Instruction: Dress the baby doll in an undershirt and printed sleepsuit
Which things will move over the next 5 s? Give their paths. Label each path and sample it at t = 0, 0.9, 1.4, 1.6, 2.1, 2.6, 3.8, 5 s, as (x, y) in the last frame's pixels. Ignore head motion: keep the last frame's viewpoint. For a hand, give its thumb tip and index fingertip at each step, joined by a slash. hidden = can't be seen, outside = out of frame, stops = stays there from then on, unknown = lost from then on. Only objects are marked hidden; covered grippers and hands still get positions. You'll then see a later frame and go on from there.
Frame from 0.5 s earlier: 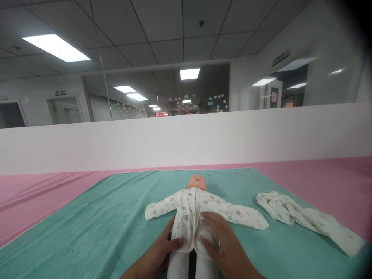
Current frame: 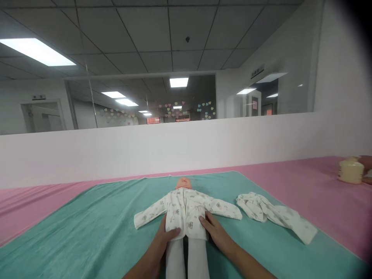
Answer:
white printed baby pants: (273, 214) (273, 214) (229, 222) (237, 252) hidden hidden hidden (206, 254)
white printed baby shirt: (185, 211) (190, 199) stops
baby doll in white bodysuit: (186, 225) (193, 212) stops
right hand: (202, 217)/(197, 212) (236, 210)/(238, 204) (241, 207)/(242, 213) (246, 239)/(244, 239) unknown

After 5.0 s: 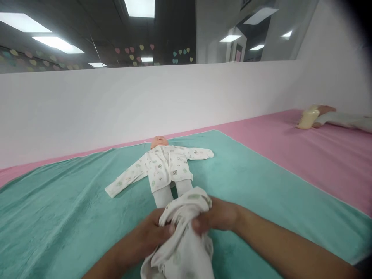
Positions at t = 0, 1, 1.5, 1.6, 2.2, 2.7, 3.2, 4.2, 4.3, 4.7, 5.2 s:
white printed baby pants: (183, 236) (183, 222) (181, 234) (183, 240) (195, 251) (198, 244) (189, 236) (165, 236) (168, 239) (169, 252) (166, 254)
left hand: (178, 226)/(187, 218) (187, 260)/(193, 227) (178, 218)/(180, 225) unknown
right hand: (193, 236)/(174, 232) (198, 216)/(196, 237) (189, 222)/(177, 224) (183, 218)/(178, 216) (210, 238)/(200, 231) (200, 226)/(204, 217) (202, 230)/(203, 211) (212, 183)/(212, 182) (211, 187)/(209, 183) (211, 180)/(207, 181) (204, 198)/(215, 195)

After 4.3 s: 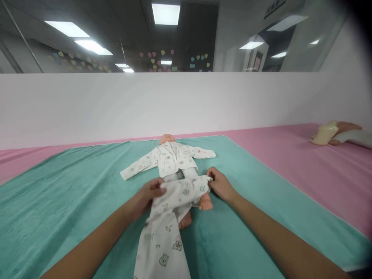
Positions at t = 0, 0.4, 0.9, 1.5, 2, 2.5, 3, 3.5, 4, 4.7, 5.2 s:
white printed baby pants: (167, 215) (167, 222) (164, 222) (164, 223) (170, 223) (173, 218) (165, 223) (183, 211) (184, 211) (181, 208) (175, 214)
left hand: (166, 188)/(161, 191) (170, 196)/(166, 200) (165, 185)/(164, 192) (163, 185)/(161, 192) (171, 204)/(171, 204) (179, 204)/(177, 198) (169, 188)/(173, 182) (177, 198)/(183, 184) (174, 193)/(180, 195) (173, 198)/(176, 200) (165, 181)/(175, 183)
right hand: (209, 183)/(207, 179) (208, 175)/(206, 176) (200, 187)/(210, 187) (204, 166)/(211, 173) (190, 164)/(193, 172) (186, 176)/(190, 177) (173, 204)/(173, 198) (186, 180)/(179, 176) (177, 186)/(172, 186) (177, 191)/(170, 186) (178, 210)/(169, 198)

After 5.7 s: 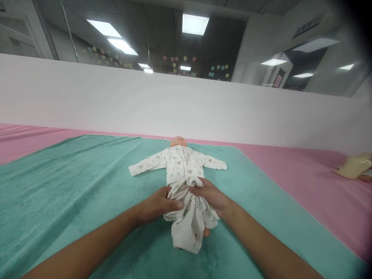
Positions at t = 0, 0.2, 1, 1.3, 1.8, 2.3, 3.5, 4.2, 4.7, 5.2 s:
white printed baby pants: (191, 213) (188, 220) (191, 217) (185, 213) (191, 206) (184, 208) (185, 203) (190, 207) (187, 218) (187, 228)
left hand: (186, 206)/(191, 205) (184, 203)/(190, 202) (186, 204)/(191, 195) (174, 205)/(185, 189) (191, 213)/(195, 194) (182, 201)/(186, 192) (192, 208)/(186, 184) (177, 204)/(187, 182) (184, 217)/(186, 199) (189, 228)/(190, 214)
right hand: (189, 188)/(182, 183) (188, 209)/(179, 196) (186, 210)/(177, 194) (188, 213)/(176, 191) (191, 196)/(185, 187) (187, 218)/(173, 193) unknown

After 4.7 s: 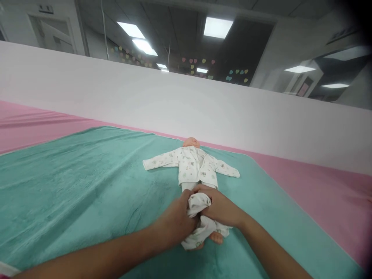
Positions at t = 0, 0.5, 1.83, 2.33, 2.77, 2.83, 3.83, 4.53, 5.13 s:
white printed baby pants: (201, 220) (199, 232) (194, 232) (203, 236) (182, 238) (181, 238) (187, 229) (188, 220) (186, 215)
left hand: (197, 219)/(199, 201) (201, 230)/(201, 217) (211, 240)/(216, 221) unknown
right hand: (198, 208)/(192, 201) (204, 218)/(196, 203) (207, 227)/(201, 223) (212, 236)/(199, 228) (199, 226)/(195, 209) (198, 225)/(194, 206) (221, 249)/(197, 200) (214, 225)/(199, 202) (214, 243)/(196, 197)

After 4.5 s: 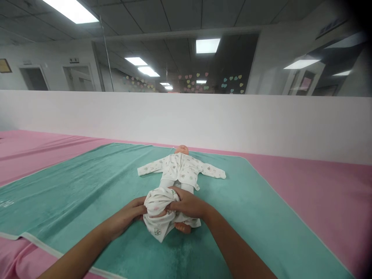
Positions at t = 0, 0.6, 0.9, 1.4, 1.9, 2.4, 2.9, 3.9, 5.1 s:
white printed baby pants: (161, 212) (162, 209) (160, 206) (162, 203) (172, 208) (172, 208) (172, 208) (170, 210) (176, 193)
white printed baby shirt: (181, 168) (181, 168) (181, 168) (181, 168) (180, 164) (175, 164) (181, 167) (174, 163) (174, 163)
left hand: (156, 209)/(167, 202) (153, 199)/(159, 200) (152, 206)/(157, 198) (154, 204)/(154, 202) (174, 184)/(175, 170) (154, 165)/(156, 170) (151, 173)/(156, 168) (159, 198)/(162, 202) (169, 168)/(172, 166)
right hand: (168, 209)/(164, 194) (168, 223)/(162, 191) (167, 208)/(162, 189) (170, 207)/(164, 192) (185, 184)/(184, 177) (178, 176)/(180, 178) unknown

